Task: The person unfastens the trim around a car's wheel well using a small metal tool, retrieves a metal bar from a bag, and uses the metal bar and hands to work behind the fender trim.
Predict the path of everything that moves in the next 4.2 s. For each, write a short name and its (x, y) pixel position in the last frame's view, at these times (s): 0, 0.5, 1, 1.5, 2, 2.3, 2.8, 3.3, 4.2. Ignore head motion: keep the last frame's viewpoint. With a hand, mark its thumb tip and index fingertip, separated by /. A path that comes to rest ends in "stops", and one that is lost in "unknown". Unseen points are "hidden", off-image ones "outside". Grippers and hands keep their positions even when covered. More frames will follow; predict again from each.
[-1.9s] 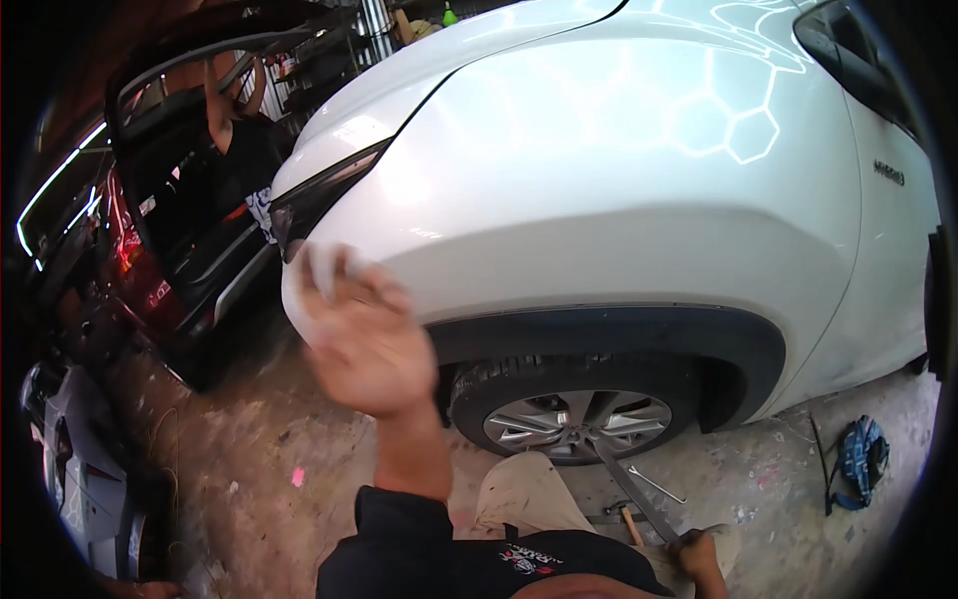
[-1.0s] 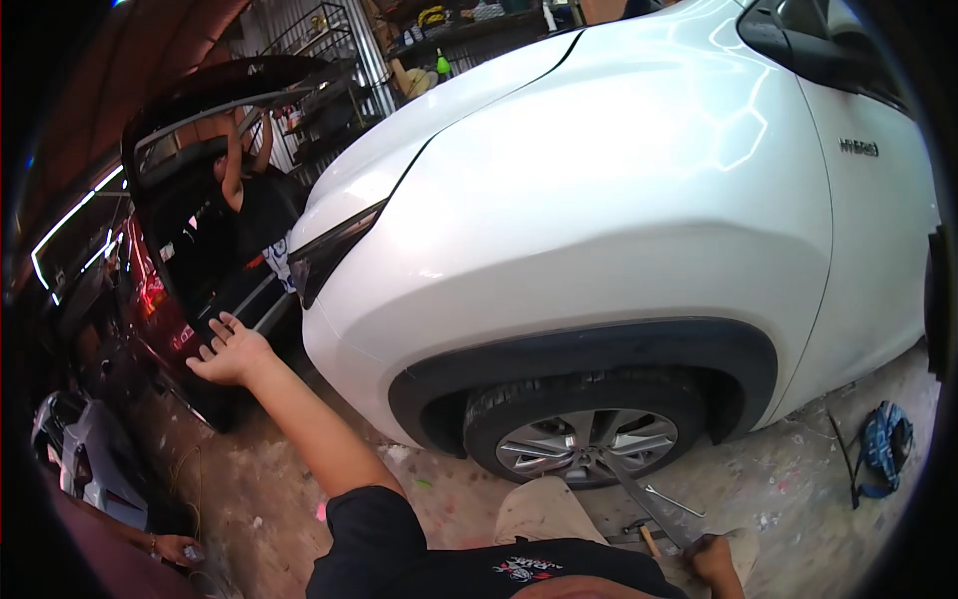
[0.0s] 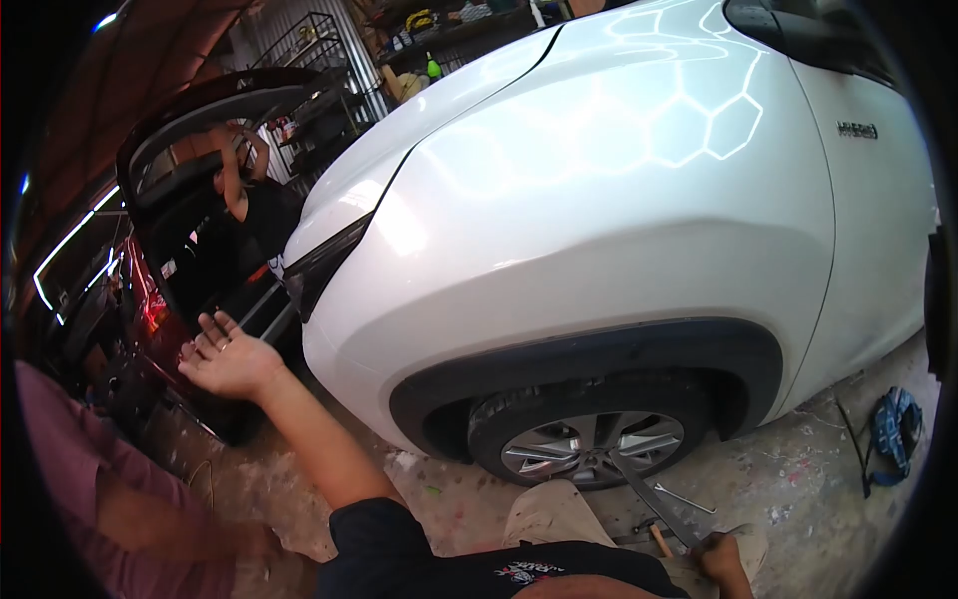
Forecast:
left hand: (181, 365)/(186, 340) (294, 285)/(286, 239) (368, 236)/(345, 200) (378, 233)/(350, 196) stops

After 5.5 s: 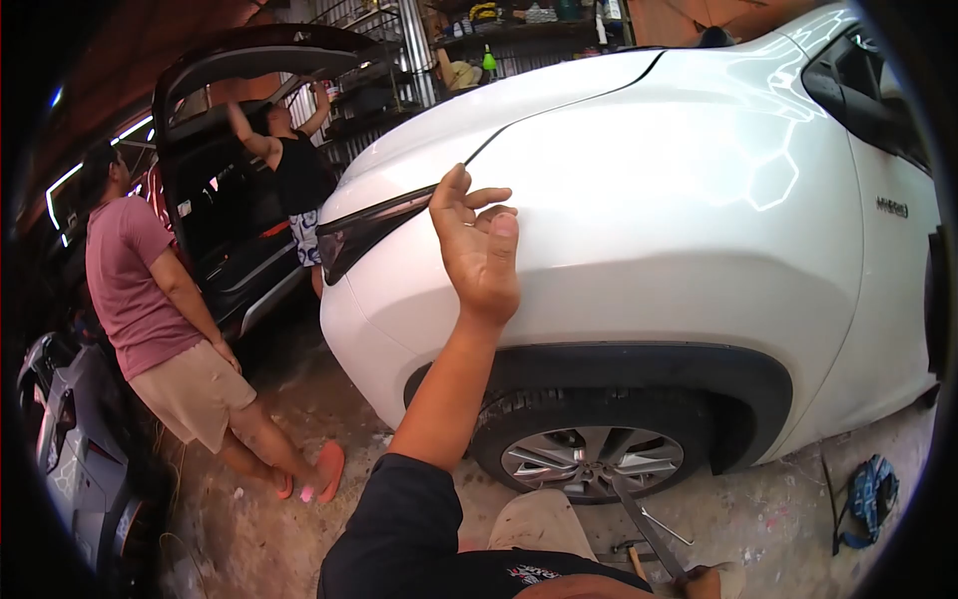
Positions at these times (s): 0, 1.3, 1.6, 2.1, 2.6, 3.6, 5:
flat curved metal pry bar: (660, 547) (660, 545) (659, 545) (658, 545) (660, 545) (648, 554) (675, 532)
left hand: (502, 215)/(460, 167) (507, 218)/(465, 169) (506, 219)/(465, 168) (512, 220)/(473, 171) (510, 220)/(473, 172) (664, 392)/(670, 380) (666, 389)/(674, 375)
right hand: (687, 579)/(687, 579) (684, 579)/(684, 580) (684, 578)/(684, 579) (674, 581)/(686, 579) (674, 581)/(687, 579) (653, 589)/(659, 589) (665, 534)/(671, 526)

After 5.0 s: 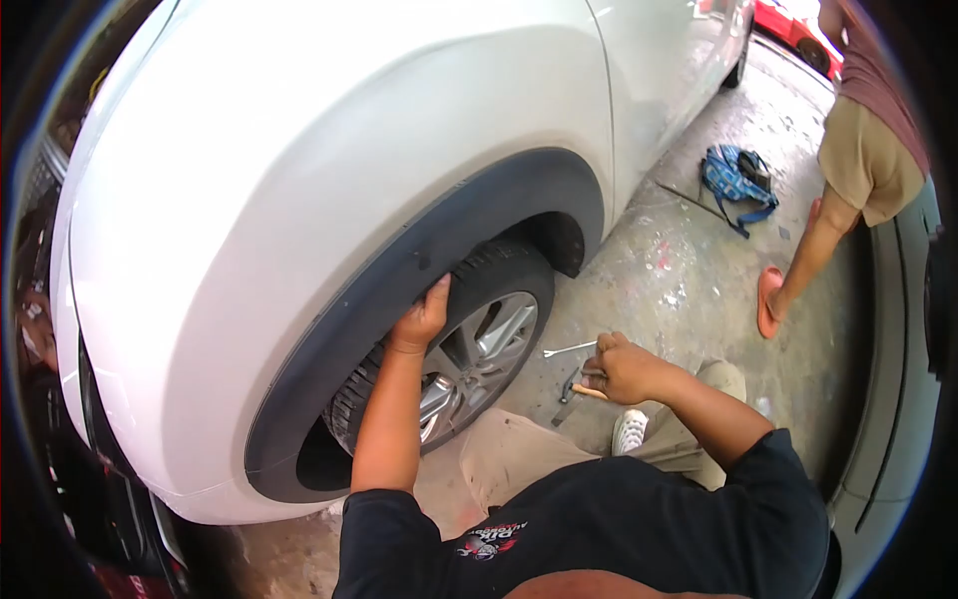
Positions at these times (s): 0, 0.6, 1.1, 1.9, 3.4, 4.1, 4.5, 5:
flat curved metal pry bar: (594, 370) (541, 344) (513, 304) (519, 302) (508, 347) (491, 342) (474, 346) (468, 352)
left hand: (442, 274)/(437, 253) (444, 272)/(443, 258) (449, 274)/(441, 252) (445, 280)/(438, 258) (437, 282)/(437, 255) (449, 282)/(463, 272) (445, 284)/(459, 271) (451, 282)/(457, 266)
right hand: (587, 382)/(585, 368) (510, 334)/(509, 354) (478, 302)/(492, 322) (469, 302)/(487, 304) (464, 320)/(481, 353) (463, 314)/(465, 356) (455, 312)/(452, 354) (454, 295)/(451, 341)

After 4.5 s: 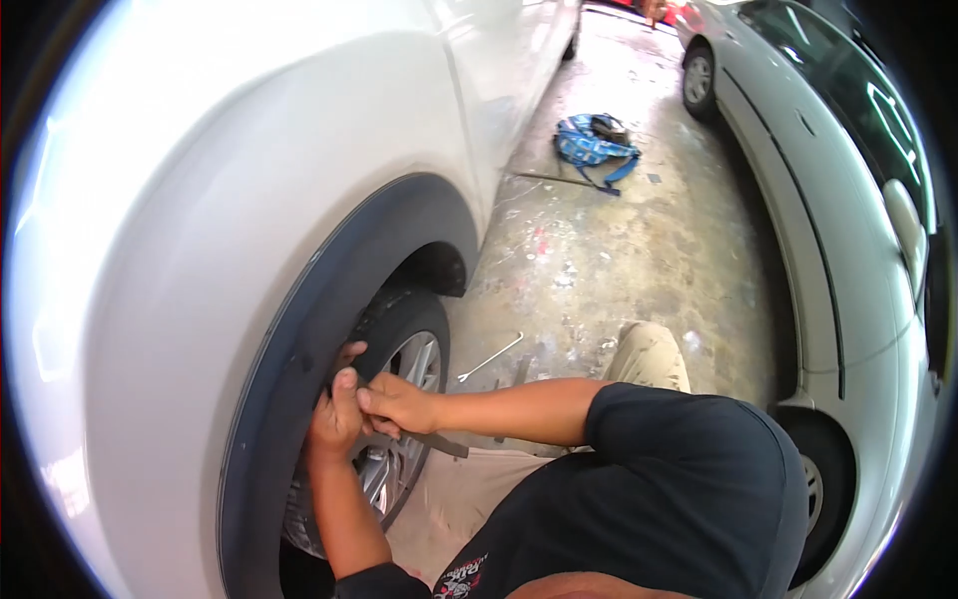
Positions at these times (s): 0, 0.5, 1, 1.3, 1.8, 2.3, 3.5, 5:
flat curved metal pry bar: (392, 419) (390, 429) (410, 347) (409, 356) (391, 403) (397, 374) (378, 390) (369, 386)
left hand: (337, 368)/(346, 346) (341, 363)/(342, 342) (334, 362)/(326, 342) (336, 358)/(331, 339) (329, 360)/(334, 327) (352, 373)/(326, 347) (413, 384)/(413, 384) (355, 367)/(323, 332)
right hand: (359, 392)/(374, 432) (350, 375)/(367, 421) (370, 362)/(388, 358) (367, 367)/(379, 370) (355, 381)/(372, 423) (330, 374)/(323, 354) (332, 388)/(347, 382) (321, 374)/(329, 354)

